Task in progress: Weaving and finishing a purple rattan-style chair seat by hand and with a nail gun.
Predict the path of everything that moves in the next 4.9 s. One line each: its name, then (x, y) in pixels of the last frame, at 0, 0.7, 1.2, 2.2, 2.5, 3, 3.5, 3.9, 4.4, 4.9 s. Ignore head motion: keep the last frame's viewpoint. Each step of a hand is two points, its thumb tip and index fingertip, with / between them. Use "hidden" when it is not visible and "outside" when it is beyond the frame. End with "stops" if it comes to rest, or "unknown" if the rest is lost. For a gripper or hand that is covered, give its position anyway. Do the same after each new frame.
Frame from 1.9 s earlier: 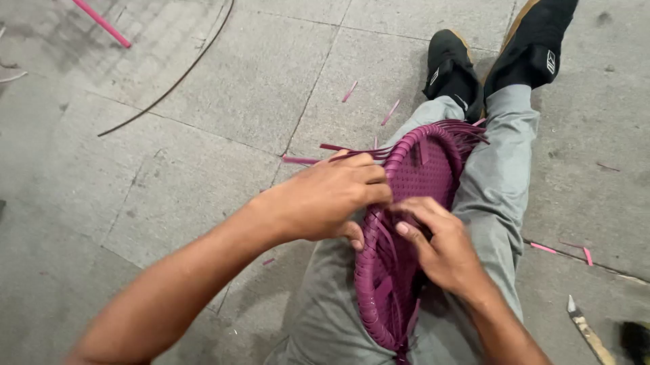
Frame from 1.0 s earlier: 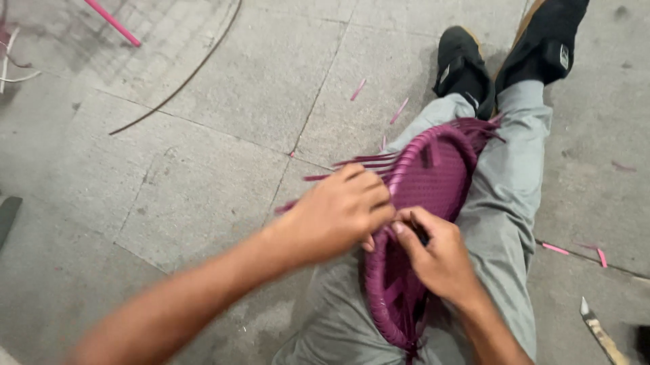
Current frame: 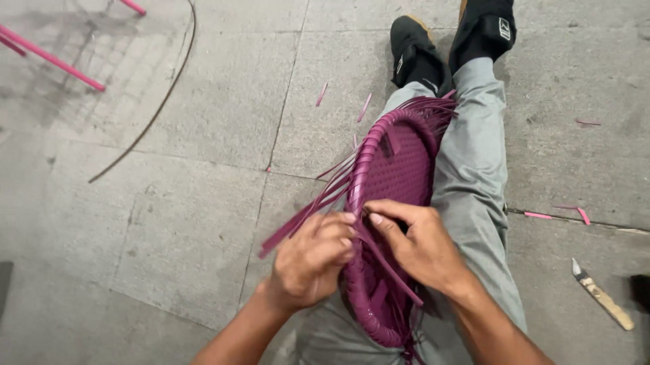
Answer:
purple woven chair seat: (392, 223) (397, 224) (395, 223) (380, 219) (373, 220) (362, 223) (367, 224) (363, 217) (368, 227) (379, 233)
blue-handled weaving awl: (370, 213) hidden hidden (394, 207) (378, 199) (377, 202) (376, 205) (361, 234) (363, 229) (364, 224)
left hand: (353, 246)/(348, 242) (361, 189)/(357, 183) (357, 198)/(340, 193) (346, 196)/(336, 184) (346, 217)/(334, 186) (325, 255)/(336, 193) (326, 248)/(345, 199) (327, 249)/(337, 211) (333, 267)/(335, 235) (323, 245)/(314, 237)
right hand: (374, 219)/(369, 207) (371, 214)/(365, 205) (365, 214)/(360, 212) (373, 205)/(369, 204) (358, 205)/(360, 209) (367, 193)/(365, 169) (345, 207)/(348, 214) (343, 220)/(344, 218) (345, 249)/(343, 246) (378, 231)/(368, 214)

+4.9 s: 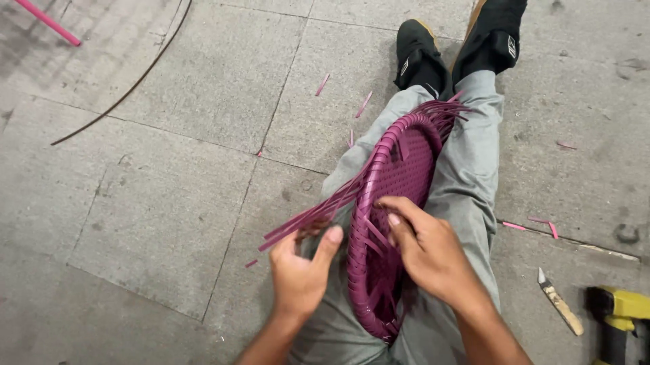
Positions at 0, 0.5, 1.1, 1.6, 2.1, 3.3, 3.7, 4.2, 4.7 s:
purple woven chair seat: (392, 223) (396, 221) (403, 224) (398, 228) (399, 224) (384, 229) (383, 232) (410, 221) (443, 205)
blue-handled weaving awl: (382, 212) (382, 208) (434, 235) (435, 233) hidden hidden (397, 241) hidden hidden
left hand: (335, 230)/(325, 221) (362, 235)/(353, 228) (377, 250)/(403, 241) (381, 186)/(373, 183) (368, 186)/(360, 177) (350, 256)/(369, 192) (350, 262)/(362, 207) (363, 232)/(364, 189) (406, 242)/(429, 238)
right hand: (393, 220)/(382, 203) (394, 220)/(381, 201) (390, 223)/(386, 199) (389, 206)/(391, 205) (384, 209)/(384, 197) (388, 207)/(387, 207) (375, 229)/(381, 233) (413, 221)/(396, 213) (428, 208)/(410, 206)

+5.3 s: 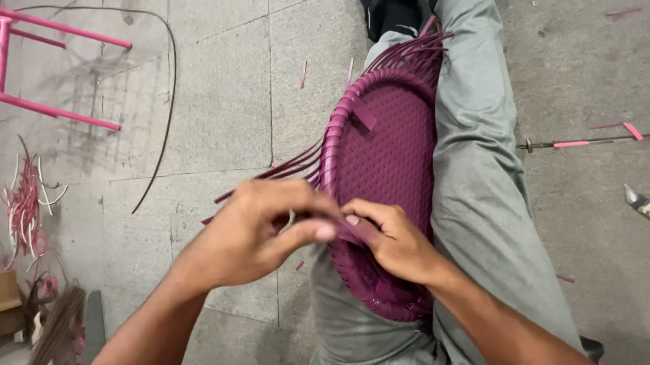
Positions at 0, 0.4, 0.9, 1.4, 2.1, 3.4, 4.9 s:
purple woven chair seat: (380, 193) (382, 193) (381, 199) (364, 203) (345, 212) (318, 229) (333, 233)
left hand: (329, 232)/(337, 217) (340, 202)/(319, 199) (343, 217)/(332, 210) (295, 240)/(310, 219) (271, 261)/(262, 237) (268, 183)/(275, 178) (290, 213)/(283, 201)
right hand: (348, 221)/(338, 218) (347, 220)/(336, 226) (352, 224)/(342, 200) (350, 223)/(357, 216) (365, 228)/(350, 216) (317, 204)/(315, 186) (337, 195)/(343, 206)

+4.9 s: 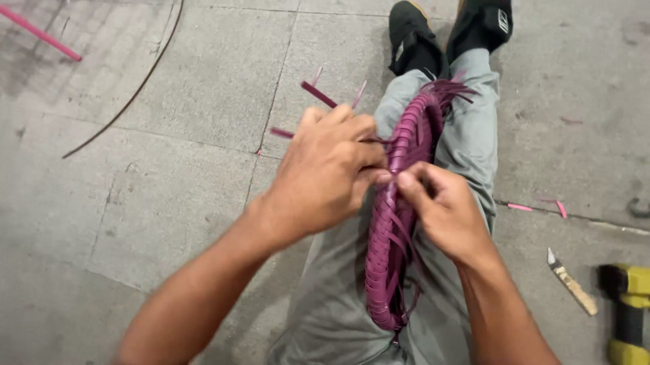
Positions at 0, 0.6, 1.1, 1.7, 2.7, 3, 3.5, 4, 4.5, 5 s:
purple woven chair seat: (402, 208) (385, 214) (386, 211) (378, 215) (444, 200) (433, 199) (425, 200) (430, 202) (425, 202) (422, 204)
blue-handled weaving awl: hidden (418, 200) (448, 218) (421, 215) (474, 226) hidden hidden hidden hidden (424, 199)
left hand: (389, 176)/(381, 164) (371, 192)/(370, 174) (345, 175)/(347, 166) (343, 178)/(344, 174) (475, 183)/(463, 177) (445, 176)/(425, 166) (424, 176)/(408, 169) (420, 169)/(401, 167) (425, 182)/(404, 179) (401, 218)/(412, 185)
right hand: (401, 179)/(398, 191) (398, 180)/(397, 197) (421, 211)/(428, 226) (386, 211)/(391, 221) (427, 215)/(410, 196) (413, 212)/(402, 199) (427, 190)/(414, 193) (408, 204)/(403, 195) (403, 205)/(389, 197) (404, 198)/(401, 203)

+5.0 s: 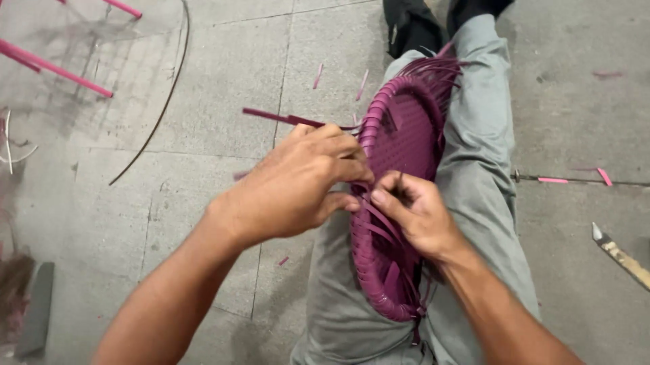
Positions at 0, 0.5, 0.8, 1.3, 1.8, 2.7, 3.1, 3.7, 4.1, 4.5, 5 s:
purple woven chair seat: (397, 195) (371, 207) (371, 207) (379, 205) (373, 209) (392, 206) (397, 207) (397, 207) (379, 210) (374, 209) (389, 208)
blue-handled weaving awl: (399, 189) (394, 201) (402, 228) (430, 239) hidden hidden (402, 223) (417, 201) (416, 212) (415, 226) (426, 219)
left hand: (356, 213)/(365, 178) (325, 225)/(360, 190) (332, 236)/(344, 207) (317, 270)/(329, 253) (321, 202)/(314, 192) (352, 200)/(354, 205) (363, 181)/(355, 176) (360, 233)/(367, 189) (336, 241)/(356, 194) (339, 238)/(345, 197) (339, 194)/(327, 175)
right hand: (377, 191)/(379, 195) (361, 204)/(349, 202) (364, 222)/(364, 221) (408, 224)/(406, 202) (395, 223)/(383, 194) (380, 208)/(376, 190) (383, 208)/(378, 191) (389, 201)/(389, 207) (384, 212)/(375, 197) (379, 218)/(382, 213) (404, 210)/(391, 189)

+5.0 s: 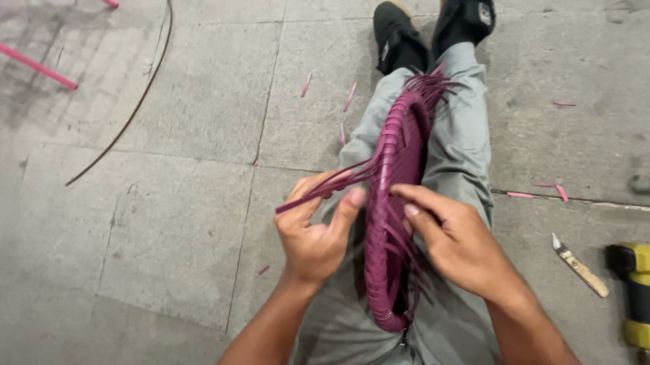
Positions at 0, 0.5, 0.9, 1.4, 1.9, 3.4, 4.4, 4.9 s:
purple woven chair seat: (396, 209) (404, 205) (401, 206) (403, 202) (404, 206) (397, 211) (412, 202) (423, 200)
blue-handled weaving awl: (436, 219) (449, 211) (446, 207) hidden hidden (442, 229) (433, 216) hidden
left hand: (357, 191)/(346, 173) (352, 176)/(352, 161) (376, 212)/(372, 206) (378, 152)/(361, 147) (392, 175)/(378, 165) (330, 262)/(343, 185) (354, 166)/(355, 167) (399, 198)/(392, 185)
right hand: (411, 211)/(396, 191) (413, 199)/(392, 178) (402, 191)/(400, 184) (398, 193)/(389, 171) (405, 202)/(393, 175) (411, 221)/(412, 193) (417, 213)/(397, 215) (447, 204)/(429, 184)

